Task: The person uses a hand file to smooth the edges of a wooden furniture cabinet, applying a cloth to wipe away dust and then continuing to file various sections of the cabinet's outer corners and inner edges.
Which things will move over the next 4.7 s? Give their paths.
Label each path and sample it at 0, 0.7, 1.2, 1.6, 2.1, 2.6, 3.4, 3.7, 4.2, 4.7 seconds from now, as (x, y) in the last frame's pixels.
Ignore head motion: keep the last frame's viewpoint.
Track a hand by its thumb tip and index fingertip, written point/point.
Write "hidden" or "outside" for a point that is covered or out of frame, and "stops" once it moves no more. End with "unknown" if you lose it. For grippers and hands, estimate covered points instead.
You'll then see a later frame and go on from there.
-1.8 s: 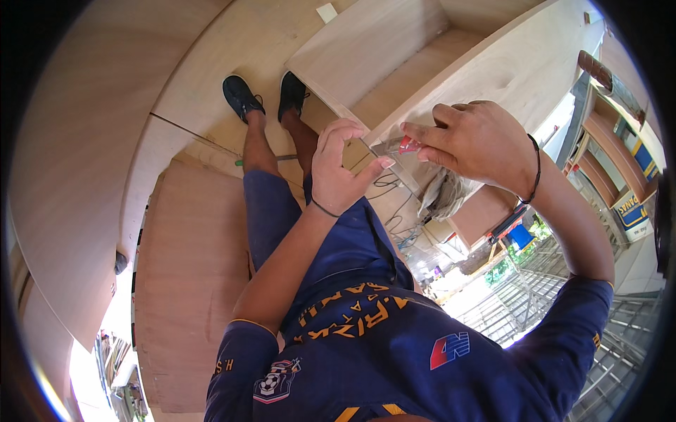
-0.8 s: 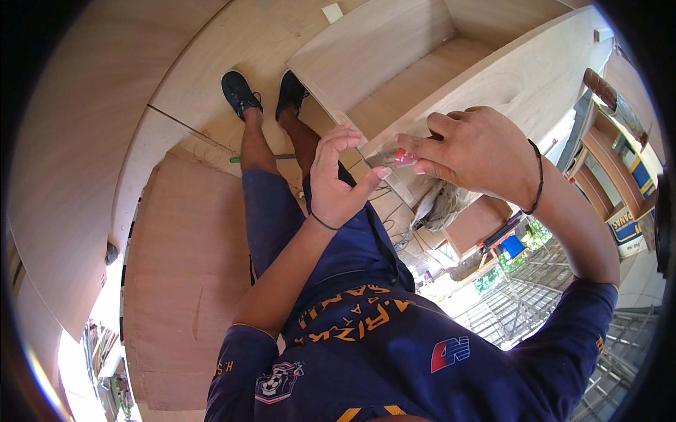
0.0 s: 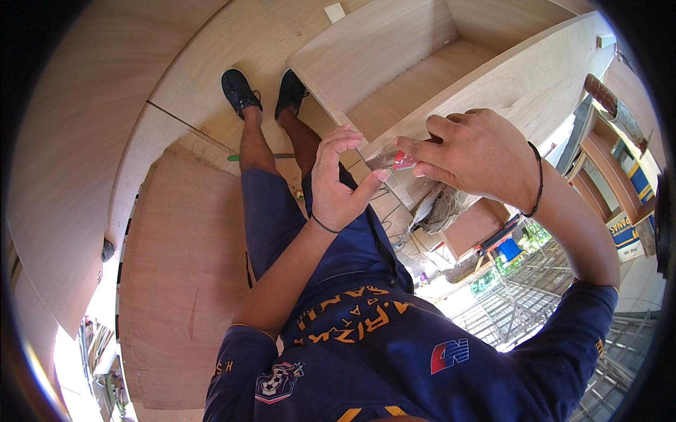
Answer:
left hand: (385, 173)/(358, 144) (383, 172)/(357, 143) (383, 173)/(350, 138) (385, 178)/(350, 136) (384, 174)/(353, 144) (383, 174)/(352, 139) (378, 174)/(350, 137) (375, 171)/(356, 140) (362, 156)/(354, 137) (367, 148)/(362, 140)
right hand: (421, 172)/(409, 144) (423, 171)/(413, 146) (429, 160)/(419, 132) (429, 167)/(423, 144) (427, 165)/(421, 146) (427, 171)/(419, 145) (416, 174)/(411, 150) (415, 176)/(413, 151) (416, 172)/(417, 148) (414, 178)/(418, 152)

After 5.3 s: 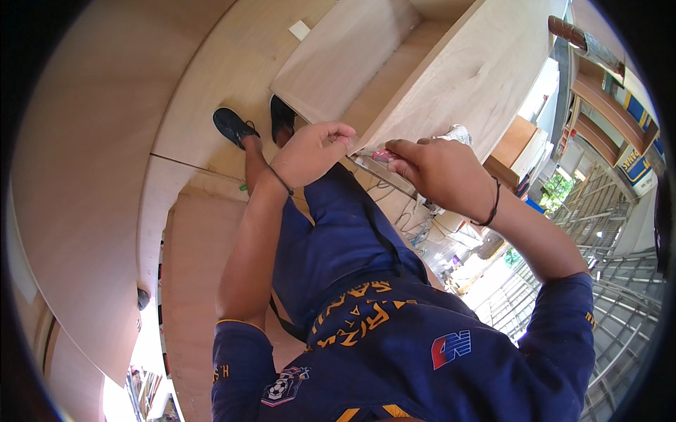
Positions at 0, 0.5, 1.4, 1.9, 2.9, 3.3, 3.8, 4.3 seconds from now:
red utility knife: (384, 156) (380, 161) (374, 158) (376, 156) (431, 151) (446, 161) (449, 119) (478, 107)
white cloth rag: (455, 135) (455, 135) (455, 135) (455, 135) (455, 135) (455, 135) (455, 135) (444, 149)
left hand: (345, 145)/(349, 138) (345, 156)/(347, 143) (346, 164)/(343, 145) (345, 161)/(341, 145) (340, 157)/(330, 151) (326, 153)/(322, 149) (326, 153)/(318, 145) (317, 148)/(314, 138)
right hand: (395, 165)/(398, 153) (393, 172)/(397, 158) (400, 173)/(405, 161) (399, 168)/(406, 158) (447, 162)/(449, 146) (458, 171)/(461, 157) (447, 139)/(468, 125) (420, 160)/(455, 142)

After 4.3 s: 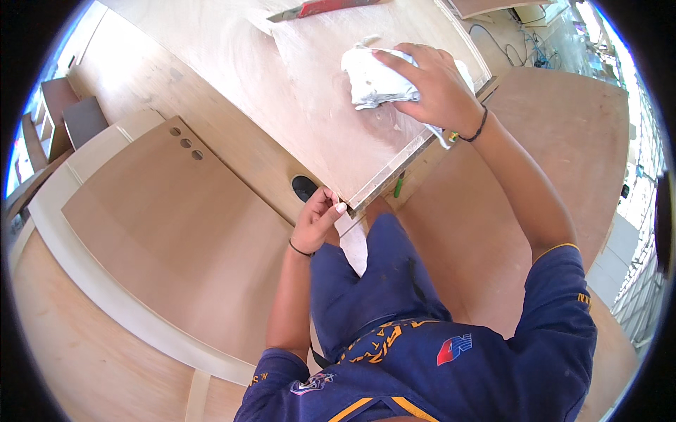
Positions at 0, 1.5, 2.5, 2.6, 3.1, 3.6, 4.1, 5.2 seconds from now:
white cloth rag: (382, 76) (380, 50) stops
green-handled hand file: (399, 184) (399, 184) (399, 184) (399, 184) (399, 184) (409, 144) (397, 148) (441, 203)
left hand: (343, 207)/(336, 203) (365, 147)/(359, 116) (388, 159)/(386, 116) (385, 157)/(383, 114) (375, 143)/(380, 106) (384, 127)/(380, 98) (357, 110)/(351, 88) (355, 172)/(364, 157)
right hand: (394, 104)/(376, 57) (407, 198)/(408, 194) (495, 105)/(484, 74) (497, 104)/(486, 73) (424, 106)/(454, 84) (403, 141)/(403, 140) (385, 168)/(389, 172) (426, 208)/(423, 196)

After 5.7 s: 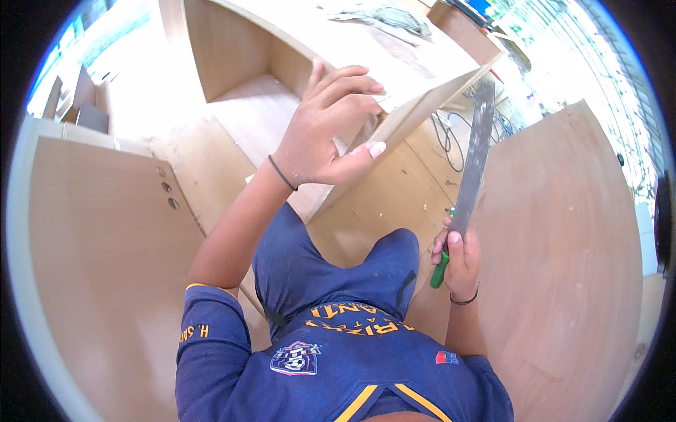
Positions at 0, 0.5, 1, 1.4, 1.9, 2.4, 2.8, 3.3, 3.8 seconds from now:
green-handled hand file: (468, 190) (472, 161) (452, 165) (433, 146) (438, 166) (424, 133) (448, 168) (409, 151) (426, 158)
left hand: (370, 141)/(373, 113) (465, 48)/(443, 24) (459, 72)/(441, 59) (455, 63)/(436, 53) (452, 63)/(427, 52) (441, 54)/(423, 48) (421, 61)/(423, 55) (433, 59)/(419, 51) (421, 52)/(407, 40)
right hand: (455, 230)/(441, 221) (486, 171)/(471, 176) (466, 171)/(457, 183) (436, 145)/(420, 153) (447, 171)/(432, 177) (418, 129)/(399, 135) (462, 165)/(442, 172) (416, 147)/(398, 154) (432, 156)/(412, 162)

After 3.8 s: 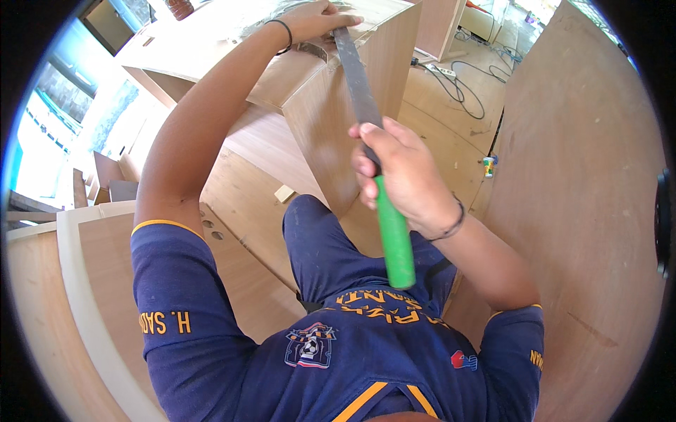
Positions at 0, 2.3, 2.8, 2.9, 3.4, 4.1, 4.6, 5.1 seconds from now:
green-handled hand file: (370, 129) (325, 137) (321, 133) (330, 133) (439, 110) (384, 86) (377, 106) (366, 94)
left hand: (348, 25)/(335, 20) (334, 31)/(340, 25) (331, 39)/(334, 27) (330, 32)/(335, 24) outside/(307, 0) (322, 49)/(316, 38) (300, 64)/(290, 54) (273, 52)/(260, 43)
right hand: (367, 127)/(355, 139) (314, 143)/(308, 146) (312, 137)/(307, 141) (319, 135)/(312, 141) (429, 133)/(419, 125) (417, 96)/(389, 81) (412, 110)/(380, 93) (397, 99)/(364, 84)

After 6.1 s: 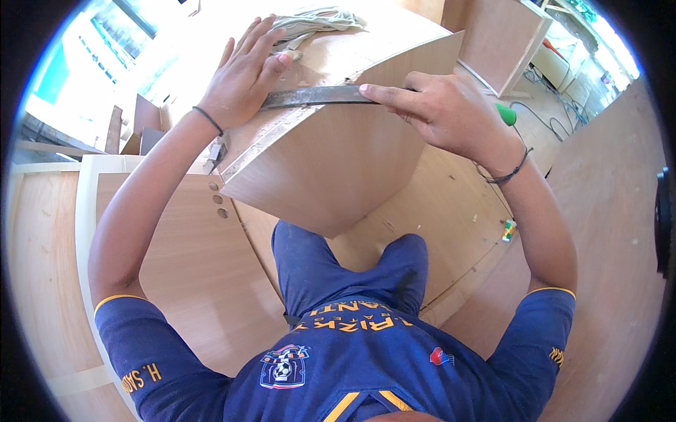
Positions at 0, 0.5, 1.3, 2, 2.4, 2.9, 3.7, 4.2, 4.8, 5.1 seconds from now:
green-handled hand file: (368, 94) (405, 96) (411, 59) (456, 80) (448, 59) (467, 61) (443, 36) (475, 74) (465, 45) (463, 54)
left hand: (288, 58)/(281, 28) (328, 58)/(325, 29) (330, 33)/(324, 14) (390, 35)/(377, 11) (378, 22)/(363, 8) (404, 19)/(385, 17) (386, 12)/(377, 14) (409, 18)/(390, 6) (407, 5)/outside (403, 13)/outside
right hand: (403, 111)/(372, 97) (434, 112)/(411, 96) (428, 72)/(442, 67) (472, 88)/(486, 83) (457, 64)/(475, 59) (475, 64)/(490, 60) (449, 46)/(469, 41) (486, 78)/(475, 65) (475, 53)/(465, 46) (479, 59)/(469, 51)

